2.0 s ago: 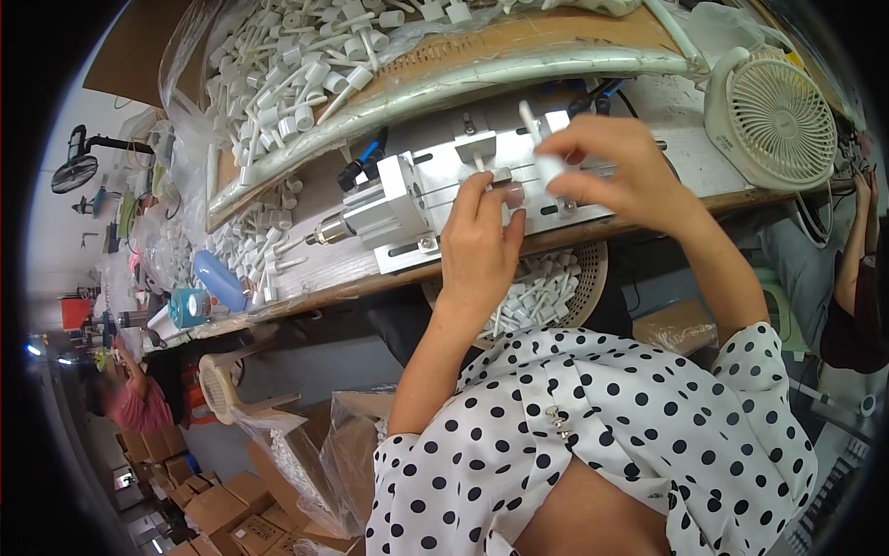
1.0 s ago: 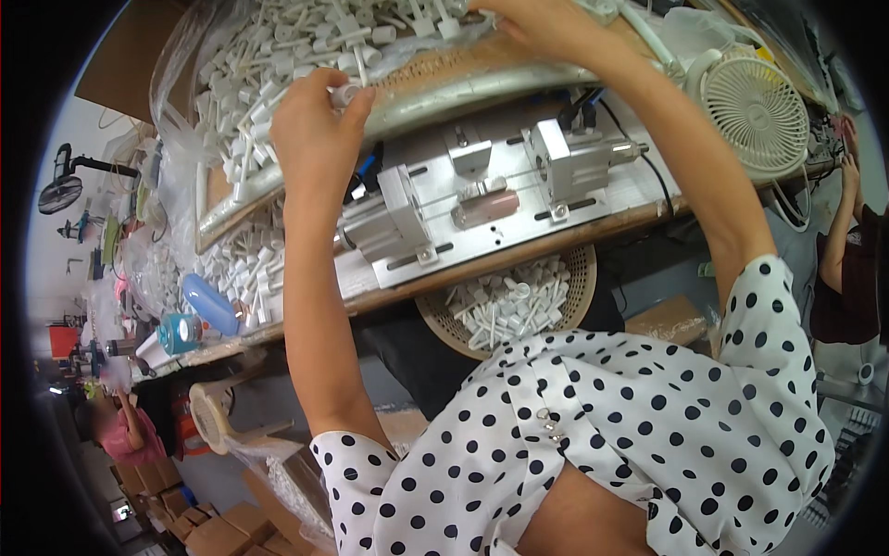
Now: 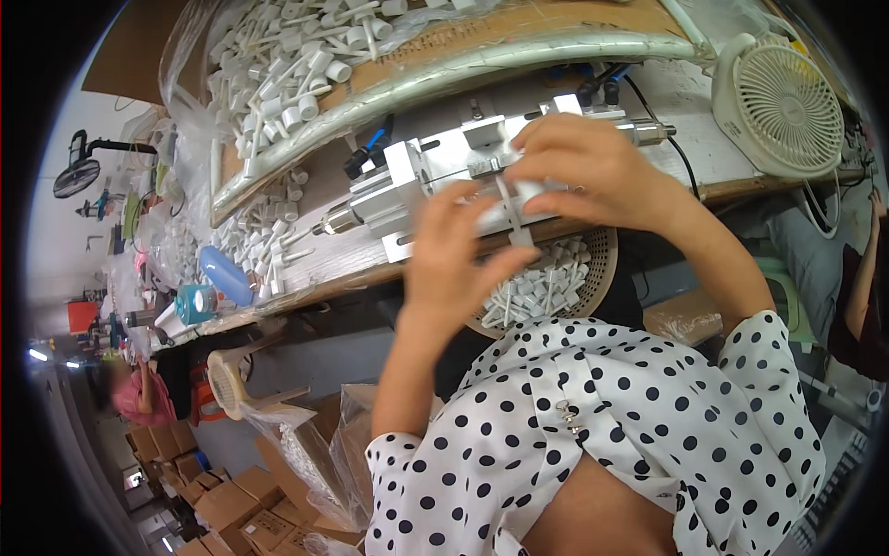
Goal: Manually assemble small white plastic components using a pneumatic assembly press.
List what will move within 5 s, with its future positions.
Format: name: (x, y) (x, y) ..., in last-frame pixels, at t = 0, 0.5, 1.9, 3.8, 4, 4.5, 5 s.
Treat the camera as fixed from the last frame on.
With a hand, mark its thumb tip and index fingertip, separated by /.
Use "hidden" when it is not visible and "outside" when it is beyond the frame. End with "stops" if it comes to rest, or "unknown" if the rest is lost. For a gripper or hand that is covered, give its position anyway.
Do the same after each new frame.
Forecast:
white plastic pump head: hidden hidden hidden (494, 152) (499, 199) hidden hidden
white plastic pump head: hidden hidden hidden (301, 99) (288, 126) (494, 177) (485, 175)
left hand: (513, 246)/(491, 209) (250, 166)/(248, 151) (285, 103)/(285, 81) (308, 101)/(297, 91) (307, 127)/(303, 115) (514, 224)/(507, 202) (504, 217)/(497, 196)
right hand: (532, 205)/(521, 167) (510, 220)/(504, 193) (520, 208)/(510, 190) (512, 217)/(505, 195) (497, 107)/(487, 89) outside (496, 11)/(520, 7)

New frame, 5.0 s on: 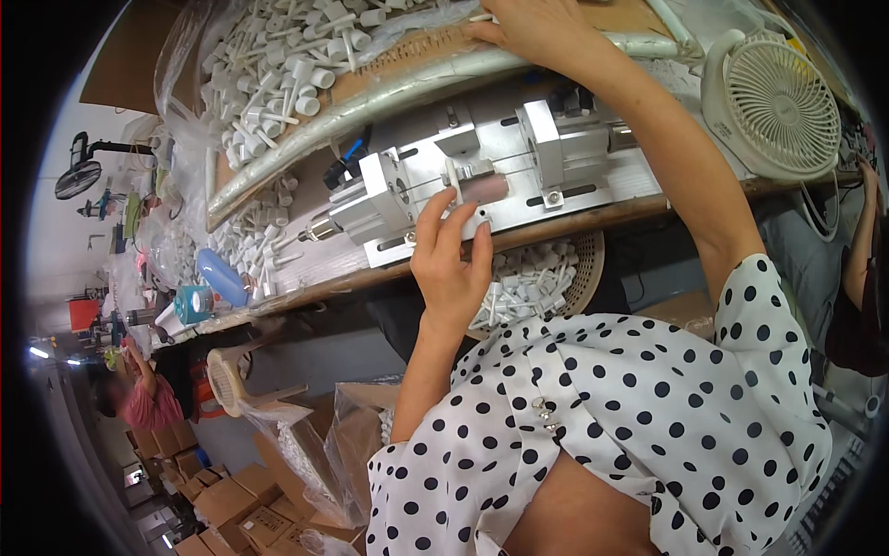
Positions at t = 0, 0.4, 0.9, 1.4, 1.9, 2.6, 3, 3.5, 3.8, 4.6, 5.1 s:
white plastic pump head: (456, 188) (465, 167) (484, 255) hidden hidden hidden hidden hidden hidden hidden hidden
white plastic pump head: hidden (495, 28) (486, 208) (468, 199) hidden hidden hidden hidden hidden hidden hidden
white plastic pump head: hidden hidden (288, 83) (269, 103) (466, 166) (466, 163) (468, 163) (471, 268) (466, 300) hidden hidden
white plastic pump head: hidden hidden (518, 30) (518, 30) (527, 34) (516, 144) (520, 195) (466, 171) (463, 168) hidden hidden
left hand: (481, 227)/(472, 206) (493, 212)/(486, 189) (299, 80)/(285, 80) (292, 87)/(282, 82) (494, 218)/(486, 191) (499, 216)/(487, 183) (502, 214)/(490, 184) (494, 304)/(480, 289) (473, 302)/(462, 284) (294, 533)/(310, 540) outside
right hand: (472, 21)/(498, 14) (494, 36)/(487, 19) (492, 223)/(490, 191) (483, 196)/(478, 174) (541, 36)/(506, 19) (529, 171)/(533, 128) (536, 221)/(540, 182) (490, 225)/(492, 200) (487, 221)/(488, 195) (520, 357)/(523, 330) outside

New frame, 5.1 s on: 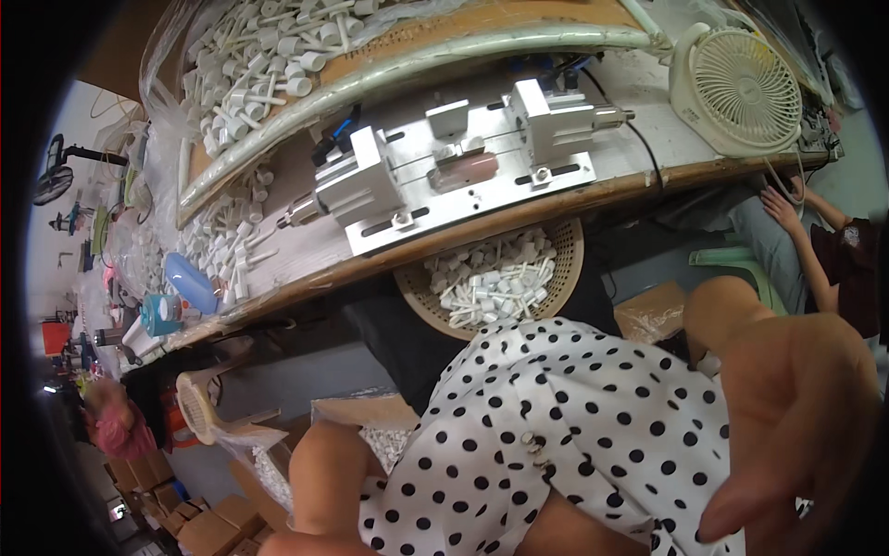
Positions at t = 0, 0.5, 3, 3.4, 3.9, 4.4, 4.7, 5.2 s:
bunch of white plastic pump heads: hidden hidden outside outside outside (406, 8) (394, 17) (390, 15)
left hand: outside outside/(571, 537) unknown

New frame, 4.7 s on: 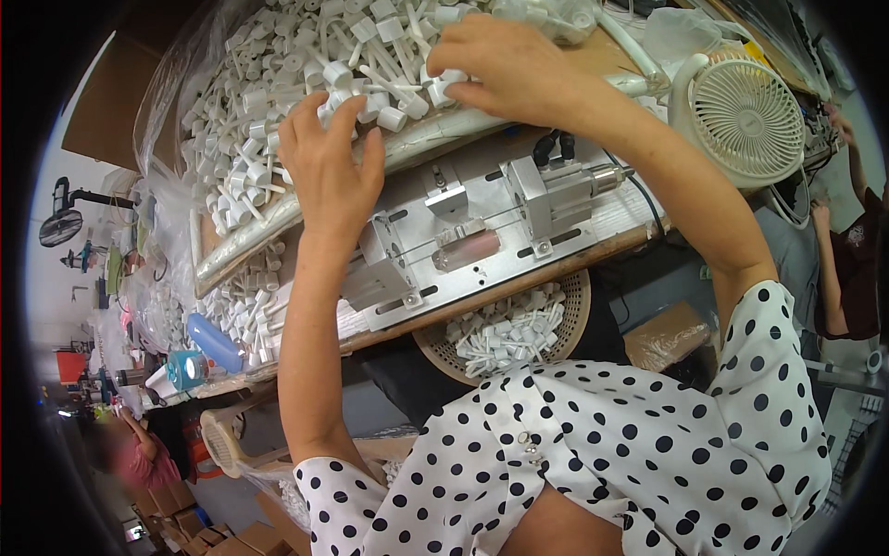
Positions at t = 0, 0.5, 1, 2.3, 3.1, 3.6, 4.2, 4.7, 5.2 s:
white plastic pump head: (444, 88) (446, 72) (487, 195) hidden hidden hidden hidden hidden hidden
white plastic pump head: hidden (372, 120) (289, 134) (455, 230) (451, 219) hidden hidden hidden hidden
white plastic pump head: hidden hidden hidden hidden (507, 153) (457, 222) (501, 306) hidden hidden
white plastic pump head: hidden hidden hidden hidden hidden hidden (327, 138) (309, 172) (394, 237)
white plastic pump head: hidden hidden hidden hidden hidden hidden hidden (400, 84) (463, 124)
left hand: (375, 134)/(365, 95) (386, 116)/(378, 99) (267, 135)/(281, 122) (483, 277)/(477, 253) (488, 265)/(478, 243) (461, 327)/(449, 311) (320, 142)/(322, 117) (327, 166)/(320, 156) (418, 235)/(400, 217)
right hand: (454, 82)/(437, 65) (435, 75)/(431, 61) (500, 214)/(485, 187) (449, 72)/(449, 61) (522, 161)/(512, 141) (481, 267)/(489, 257) (409, 113)/(396, 95) (410, 90)/(404, 84) (470, 127)/(456, 111)

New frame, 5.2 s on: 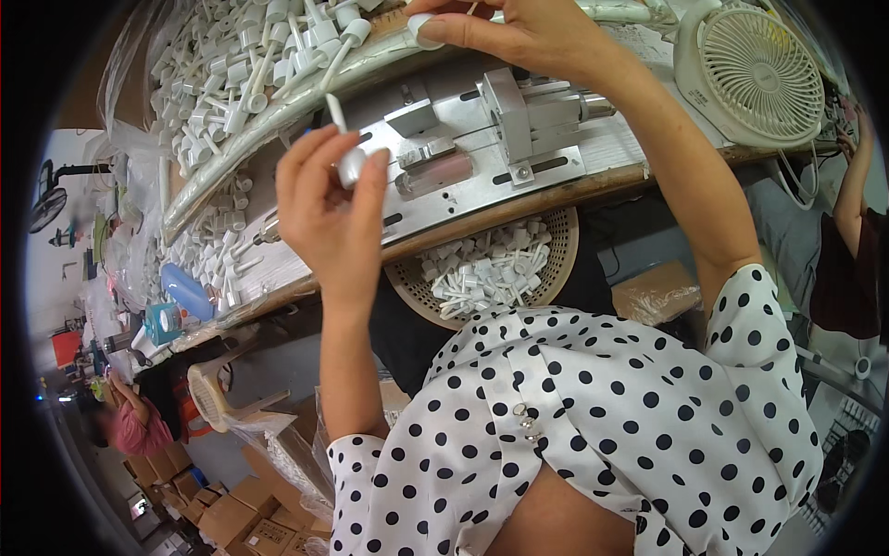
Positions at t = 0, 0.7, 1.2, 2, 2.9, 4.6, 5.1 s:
white plastic pump head: (349, 156) (424, 137) hidden hidden hidden hidden hidden
white plastic pump head: (426, 29) (498, 118) (422, 140) hidden hidden hidden hidden
white plastic pump head: hidden hidden hidden (283, 144) (437, 192) hidden hidden
white plastic pump head: hidden hidden hidden hidden hidden (467, 182) (437, 182)
left hand: (376, 153)/(355, 134) (473, 183)/(445, 157) (341, 28)/(314, 45) (296, 159)/(292, 124) (403, 81)/(383, 72) (402, 170)/(387, 146) (330, 33)/(322, 22)
right hand: (432, 30)/(420, 18) (507, 138)/(498, 107) (450, 201)/(451, 180) outside (490, 171)/(478, 140) (475, 205)/(471, 171) (431, 151)/(424, 119)

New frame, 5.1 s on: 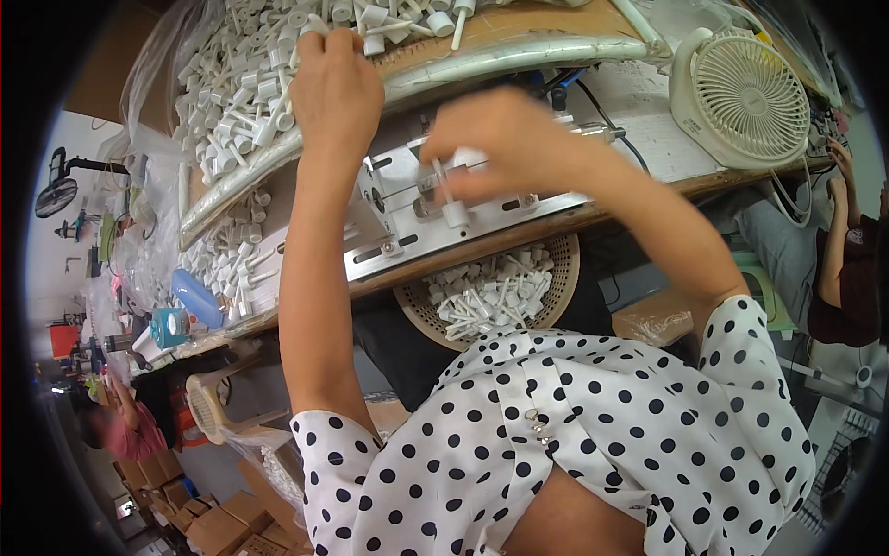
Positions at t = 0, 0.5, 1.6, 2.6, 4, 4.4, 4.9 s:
white plastic pump head: (318, 26) (437, 177) hidden hidden hidden hidden hidden
white plastic pump head: (463, 13) (443, 25) hidden hidden hidden hidden hidden
white plastic pump head: hidden hidden hidden (337, 59) (439, 167) (487, 270) hidden
white plastic pump head: hidden hidden hidden hidden (479, 103) (446, 181) (458, 212)
left hand: (356, 60)/(349, 49) (464, 222)/(452, 202) (333, 83)/(325, 70) (358, 63)/(340, 49) (465, 214)/(455, 192) (356, 35)/(359, 20) (373, 142)/(355, 129)
right hand: (447, 177)/(442, 147) (478, 16)/(477, 14) (453, 228)/(449, 199) (481, 220)/(466, 200) (485, 116)/(478, 90) (463, 229)/(462, 209) (421, 112)/(413, 98)

